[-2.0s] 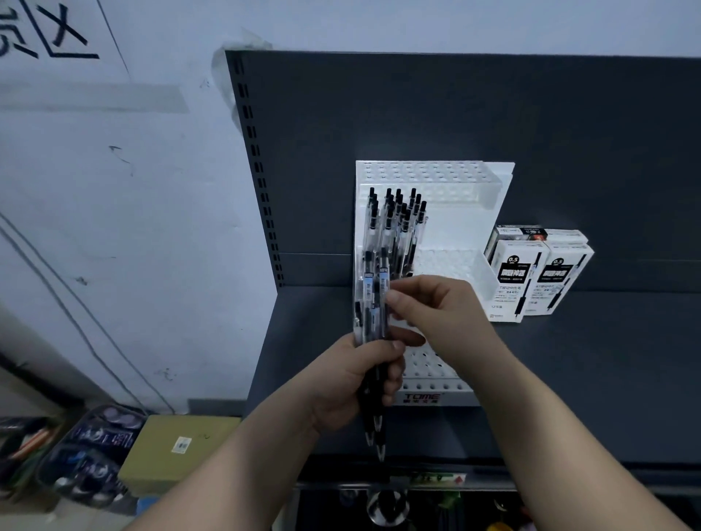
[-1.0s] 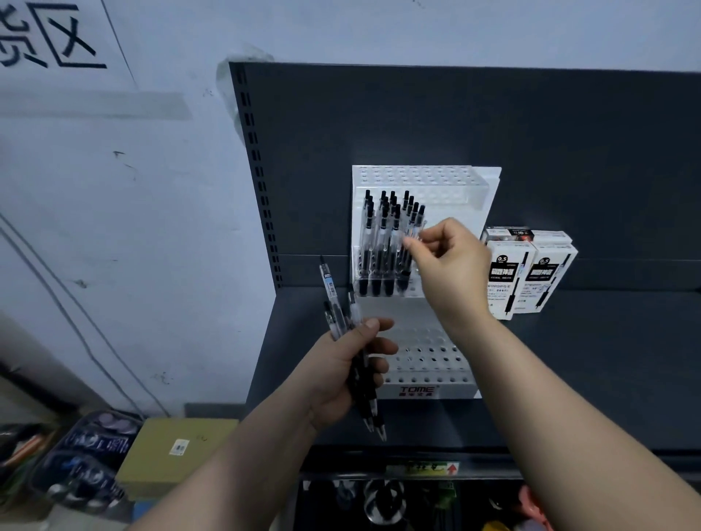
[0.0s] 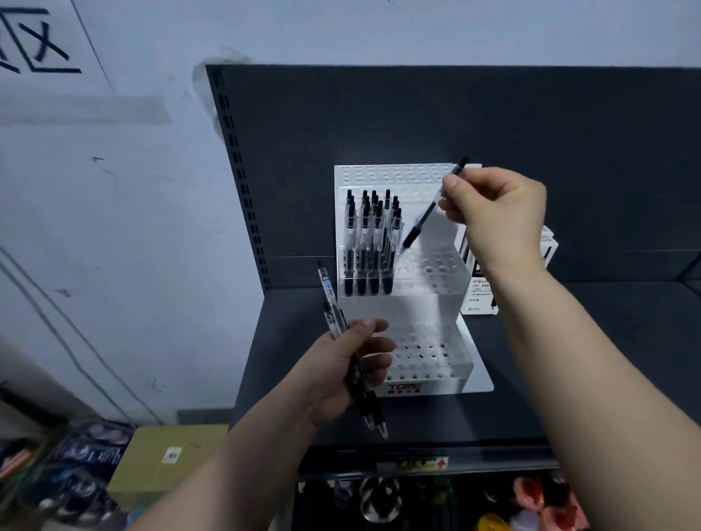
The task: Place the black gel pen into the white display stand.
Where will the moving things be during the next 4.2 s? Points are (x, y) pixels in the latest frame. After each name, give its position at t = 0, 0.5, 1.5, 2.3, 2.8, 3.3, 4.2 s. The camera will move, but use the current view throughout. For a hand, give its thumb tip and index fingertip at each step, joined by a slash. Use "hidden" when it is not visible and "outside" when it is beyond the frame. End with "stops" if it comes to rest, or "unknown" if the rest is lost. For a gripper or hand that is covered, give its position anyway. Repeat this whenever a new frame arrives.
bunch of transparent gel pens: (350, 350) (349, 349) (369, 362) (356, 363) (370, 362) hidden hidden
transparent gel pen: (435, 204) (399, 226) hidden hidden hidden hidden hidden
transparent gel pen: hidden hidden (393, 287) (402, 235) hidden hidden hidden
transparent gel pen: hidden hidden hidden hidden (396, 321) (427, 211) (405, 237)
transparent gel pen: hidden hidden hidden hidden hidden (357, 358) (377, 339)
left hand: (377, 321)/(392, 328) (378, 323)/(391, 328) (387, 307)/(401, 328) (371, 323)/(393, 317) (404, 331)/(423, 332) (370, 308)/(380, 323) (384, 318)/(387, 317)
right hand: (447, 177)/(446, 181) (405, 205)/(400, 206) (396, 273)/(400, 269) (408, 242)/(407, 243) (408, 279)/(401, 286) (434, 192)/(436, 186) (394, 275)/(392, 269)

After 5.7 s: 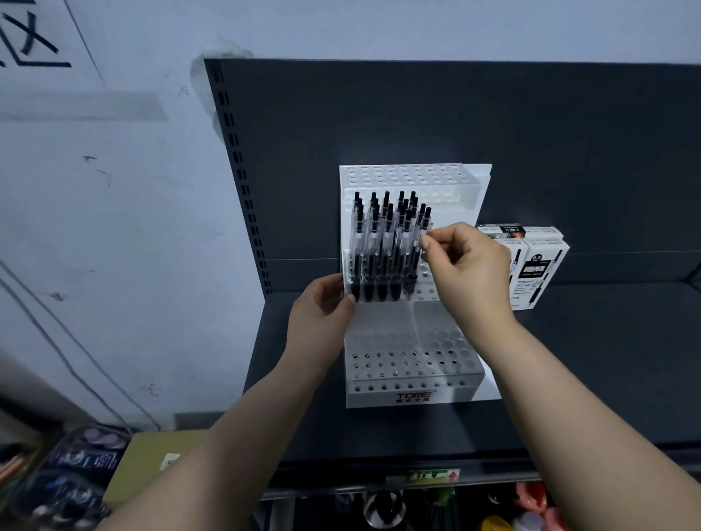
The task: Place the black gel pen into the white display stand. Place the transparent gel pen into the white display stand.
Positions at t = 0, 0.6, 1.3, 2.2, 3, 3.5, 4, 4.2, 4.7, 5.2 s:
left hand: (352, 293)/(345, 275) (356, 291)/(345, 268) (411, 314)/(402, 274) outside outside outside outside outside outside outside
right hand: (426, 236)/(424, 241) (405, 229)/(414, 189) (481, 276)/(500, 228) outside outside outside outside outside outside outside

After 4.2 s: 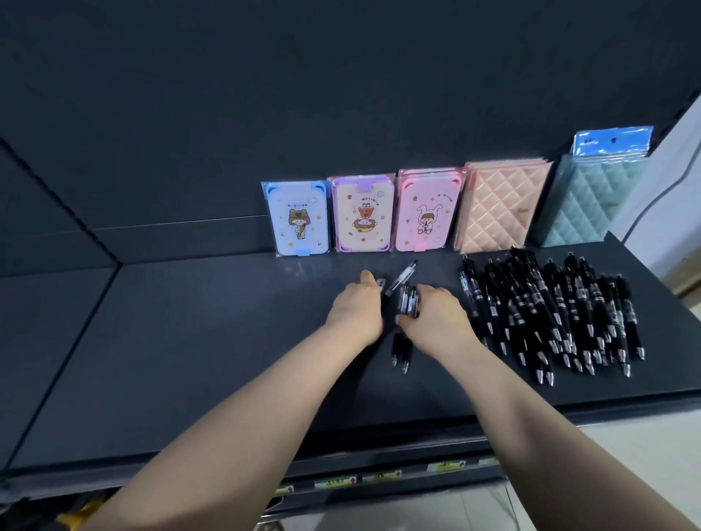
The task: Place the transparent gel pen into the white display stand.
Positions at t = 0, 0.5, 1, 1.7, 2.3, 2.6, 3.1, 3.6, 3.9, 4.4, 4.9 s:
bunch of transparent gel pens: (375, 307) (341, 300) (401, 281) (7, 418) (119, 382) (304, 336) (327, 317) outside outside outside outside
small bunch of transparent gel pens: (405, 325) (409, 309) (462, 321) (116, 343) (239, 346) (434, 324) (443, 301) (47, 340) outside outside hidden
transparent gel pen: (399, 281) (399, 281) (431, 278) outside hidden hidden hidden hidden hidden hidden hidden
transparent gel pen: hidden (470, 301) (470, 301) (470, 301) (470, 301) (453, 303) (425, 306) hidden hidden hidden hidden
left hand: (368, 314)/(361, 281) (354, 297)/(342, 300) (418, 292)/(403, 290) (85, 372)/(74, 392) (166, 344)/(182, 324) (337, 311)/(346, 305) (350, 295)/(362, 289) (3, 340)/(15, 343) outside outside outside
right hand: (398, 316)/(413, 306) (410, 317)/(412, 309) (458, 323)/(460, 335) (70, 332)/(77, 339) (224, 313)/(215, 312) (410, 299)/(408, 311) (421, 309)/(425, 313) (3, 340)/outside outside outside outside

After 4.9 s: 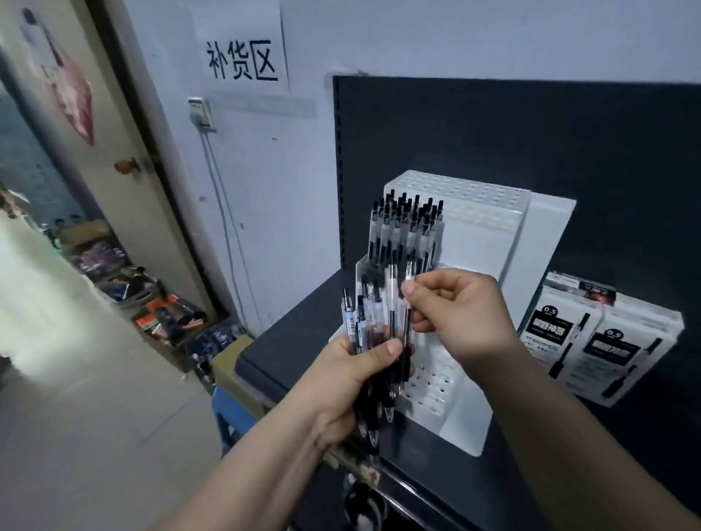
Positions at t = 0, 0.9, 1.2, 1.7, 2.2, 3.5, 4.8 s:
bunch of transparent gel pens: (371, 356) (346, 308) (346, 314) (359, 338) (352, 327) (349, 343) (342, 340)
transparent gel pen: (406, 317) (436, 243) (437, 243) (423, 234) (423, 234) hidden hidden
transparent gel pen: hidden hidden hidden (397, 305) (444, 246) (423, 243) hidden
transparent gel pen: hidden hidden hidden hidden hidden (370, 319) (436, 256)
left hand: (405, 352)/(409, 336) (368, 303)/(378, 300) (368, 314)/(377, 310) (391, 338)/(395, 333) (382, 315)/(388, 314) (382, 334)/(388, 334) (374, 324)/(378, 324)
right hand: (400, 285)/(407, 289) (453, 233)/(450, 232) (454, 234)/(449, 238) (397, 290)/(401, 296) (463, 237)/(449, 233) (373, 291)/(379, 303) (448, 240)/(441, 245)

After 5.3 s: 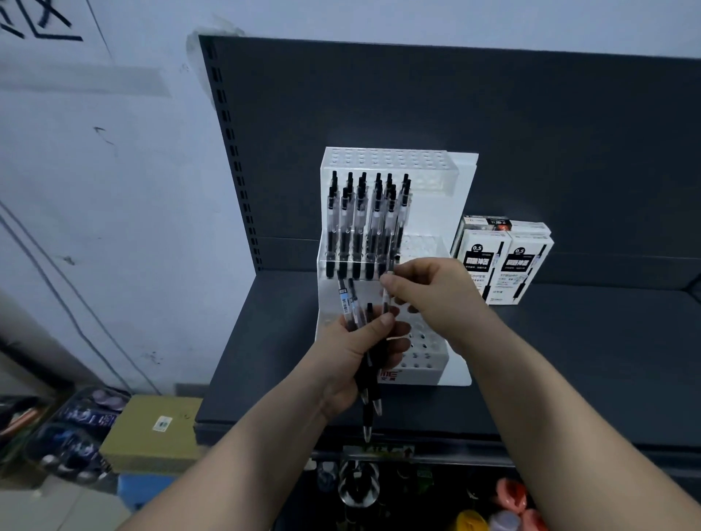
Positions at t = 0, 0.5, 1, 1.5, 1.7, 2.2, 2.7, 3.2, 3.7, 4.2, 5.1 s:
bunch of transparent gel pens: (363, 348) (351, 341) (363, 344) (377, 337) (375, 336) (364, 340) (366, 339) (372, 336) hidden hidden hidden
transparent gel pen: (387, 298) (426, 203) (400, 238) (402, 236) (402, 236) (402, 236) (402, 236) hidden hidden hidden hidden
transparent gel pen: hidden hidden hidden (402, 321) (409, 305) (437, 187) (414, 212) (413, 214) hidden hidden hidden
transparent gel pen: hidden hidden hidden hidden hidden hidden hidden (390, 317) (431, 198) (421, 208) (418, 217)
transparent gel pen: hidden hidden hidden hidden hidden hidden hidden hidden (364, 325) (368, 321) (396, 301)
left hand: (395, 317)/(402, 312) (370, 299)/(388, 299) (376, 308)/(383, 307) (398, 305)/(416, 315) (403, 315)/(411, 318) (379, 303)/(398, 313) (376, 314)/(386, 315) (395, 312)/(400, 311) (371, 302)/(387, 299) (372, 310)/(385, 301) (402, 299)/(405, 295)
right hand: (380, 277)/(386, 281) (429, 184)/(444, 184) (400, 223)/(407, 233) (401, 281)/(398, 287) (411, 276)/(410, 280) (444, 170)/(439, 170) (421, 198)/(415, 203) (384, 289)/(392, 297) (435, 162)/(437, 176) (423, 177)/(424, 188) (396, 279)/(399, 277)

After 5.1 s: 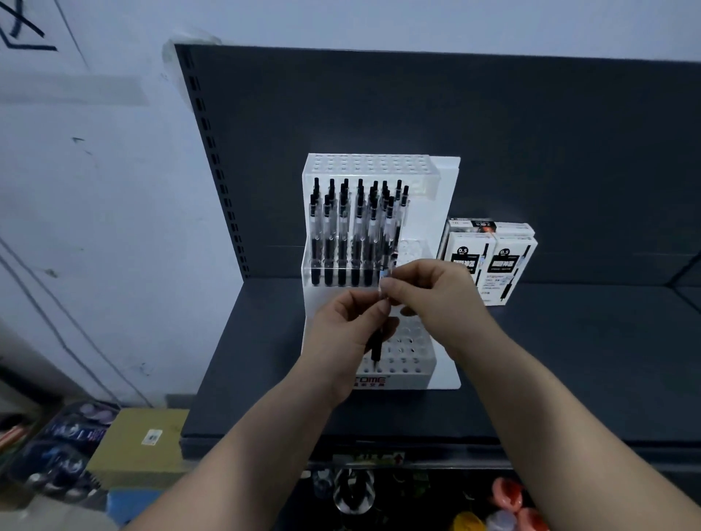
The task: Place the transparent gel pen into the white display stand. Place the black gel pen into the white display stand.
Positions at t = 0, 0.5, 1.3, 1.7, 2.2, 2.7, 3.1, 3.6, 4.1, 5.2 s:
transparent gel pen: (381, 307) (403, 221) hidden hidden hidden hidden hidden hidden hidden hidden
left hand: (387, 305)/(390, 300) (304, 283)/(304, 257) (506, 349)/(492, 298) outside outside outside outside outside outside outside
right hand: (380, 284)/(383, 283) (405, 207)/(408, 213) (586, 344)/(610, 294) outside outside outside outside outside outside outside

